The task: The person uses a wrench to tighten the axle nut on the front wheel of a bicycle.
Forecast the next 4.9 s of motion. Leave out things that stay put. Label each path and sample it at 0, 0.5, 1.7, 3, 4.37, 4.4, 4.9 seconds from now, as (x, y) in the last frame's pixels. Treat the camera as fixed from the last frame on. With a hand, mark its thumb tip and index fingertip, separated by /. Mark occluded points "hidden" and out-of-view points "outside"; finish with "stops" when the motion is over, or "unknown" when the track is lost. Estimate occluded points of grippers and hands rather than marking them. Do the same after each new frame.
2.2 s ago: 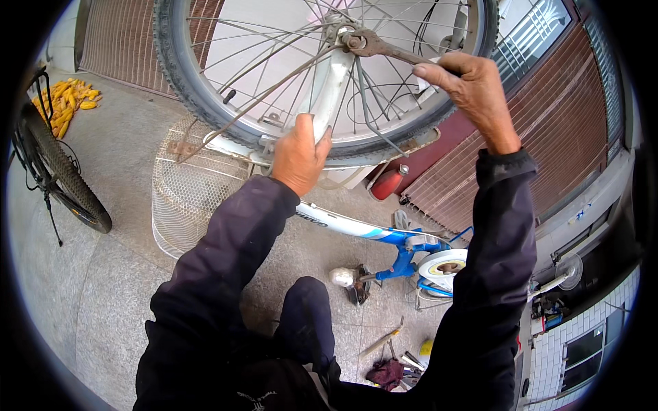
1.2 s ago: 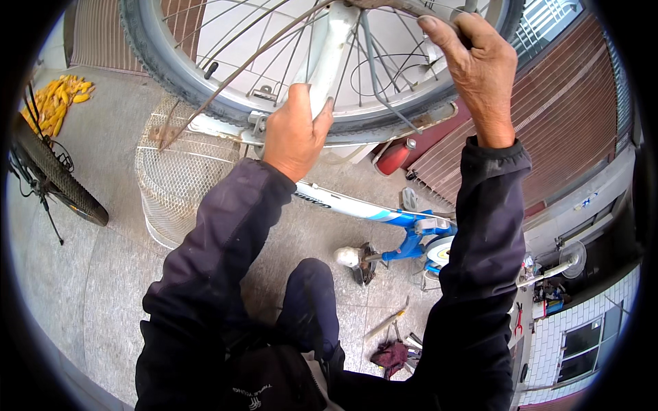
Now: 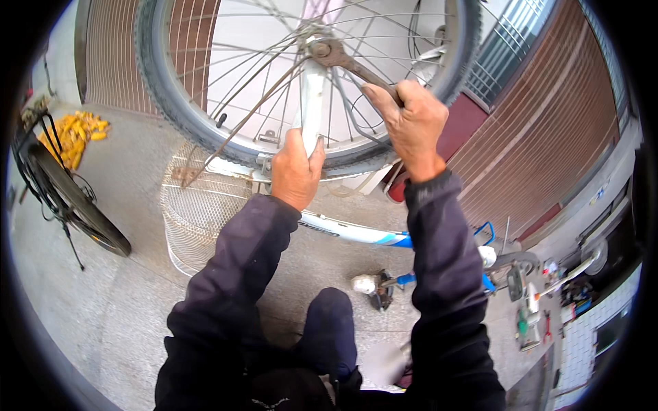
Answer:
rusty open-end wrench: (358, 70) (361, 71) (318, 294) (397, 382) (476, 192) (476, 186) (418, 97)
bicycle front wheel and fork: (314, 41) (314, 41) (297, 91) (253, 77) (293, 102) (292, 101) (290, 114)
left hand: (319, 141)/(304, 135) (315, 140)/(300, 135) (308, 123)/(296, 135) (264, 161)/(251, 158) (315, 121)/(303, 145) (317, 119)/(305, 144) (262, 110)/(259, 134)
right hand: (362, 90)/(399, 109) (366, 89)/(403, 110) (315, 306)/(310, 320) (395, 396)/outside (478, 197)/(485, 216) (478, 190)/(484, 209) (437, 101)/(437, 110)

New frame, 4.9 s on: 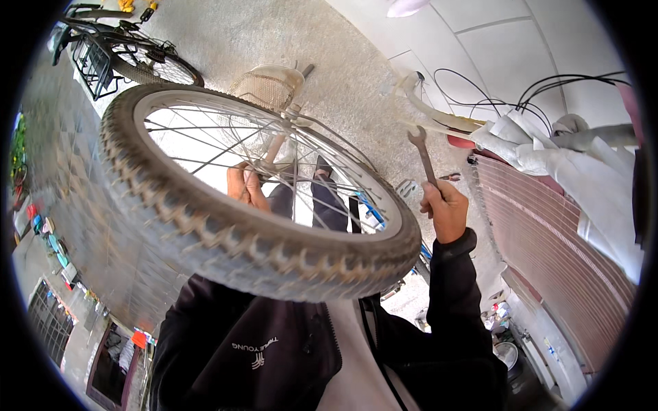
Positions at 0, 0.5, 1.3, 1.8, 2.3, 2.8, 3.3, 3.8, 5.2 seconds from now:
rusty open-end wrench: (427, 164) (340, 118) (325, 122) (335, 128) (316, 115) (311, 110) (308, 107) (307, 105) (341, 130)
left hand: (244, 170)/(250, 164) (229, 159)/(249, 164) (234, 162)/(253, 165) (232, 161)/(254, 165) (241, 157)/(260, 162) stops
right hand: (427, 188)/(423, 190) (366, 130)/(365, 118) (343, 129)/(336, 117) (359, 144)/(354, 126) (348, 141)/(340, 120) (160, 80)/(202, 77) (194, 68)/(220, 68) (264, 91)/(282, 84) (353, 153)/(360, 146)

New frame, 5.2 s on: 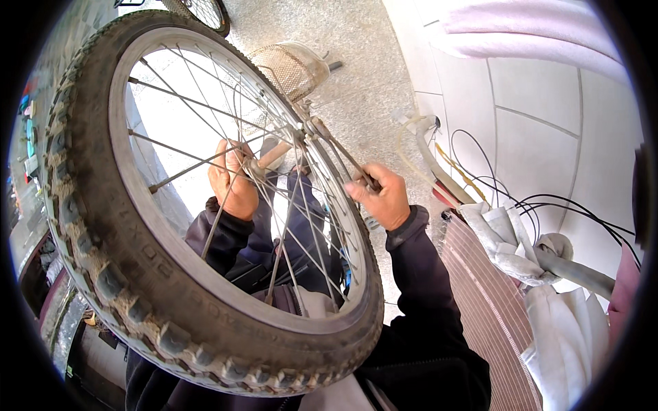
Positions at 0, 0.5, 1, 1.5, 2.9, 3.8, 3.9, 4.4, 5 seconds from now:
rusty open-end wrench: (347, 155) (350, 180) (356, 162) (358, 164) (319, 147) (186, 125) (184, 98) hidden hidden
bicycle front wheel and fork: (270, 157) (267, 156) (271, 157) (268, 160) (268, 163) (255, 175) (259, 176) (269, 161) (265, 164)
left hand: (228, 146)/(247, 155) (227, 145)/(242, 157) (234, 147)/(247, 154) (225, 156)/(240, 145) (226, 133)/(266, 156) (237, 137)/(264, 157) (242, 141)/(266, 158) (234, 128)/(266, 151) (231, 133)/(263, 156)
right hand: (348, 186)/(357, 179) (364, 218)/(379, 200) (383, 191)/(391, 183) (381, 203)/(389, 190) (322, 230)/(340, 237) (165, 62)/(209, 136) (164, 47)/(203, 101) (167, 47)/(196, 59) (148, 61)/(184, 69)

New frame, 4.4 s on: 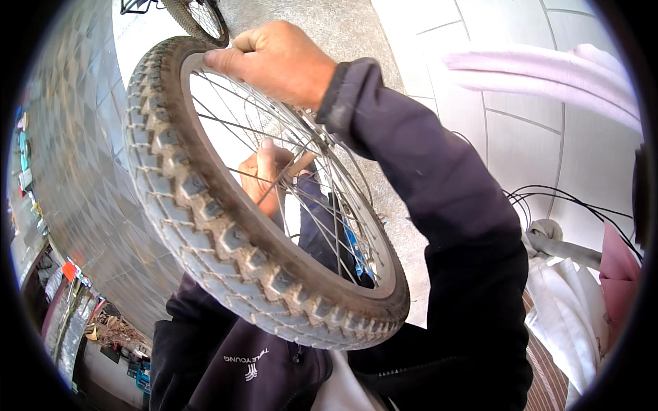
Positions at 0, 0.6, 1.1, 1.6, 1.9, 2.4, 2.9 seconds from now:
rusty open-end wrench: hidden hidden hidden hidden (324, 106) (324, 92) (384, 180)
right hand: (209, 59)/(232, 72) (189, 71)/(220, 81) (221, 49)/(232, 64) (260, 75)/(260, 75) (253, 52)/(267, 62) (233, 43)/(249, 60) (400, 118)/(401, 132)

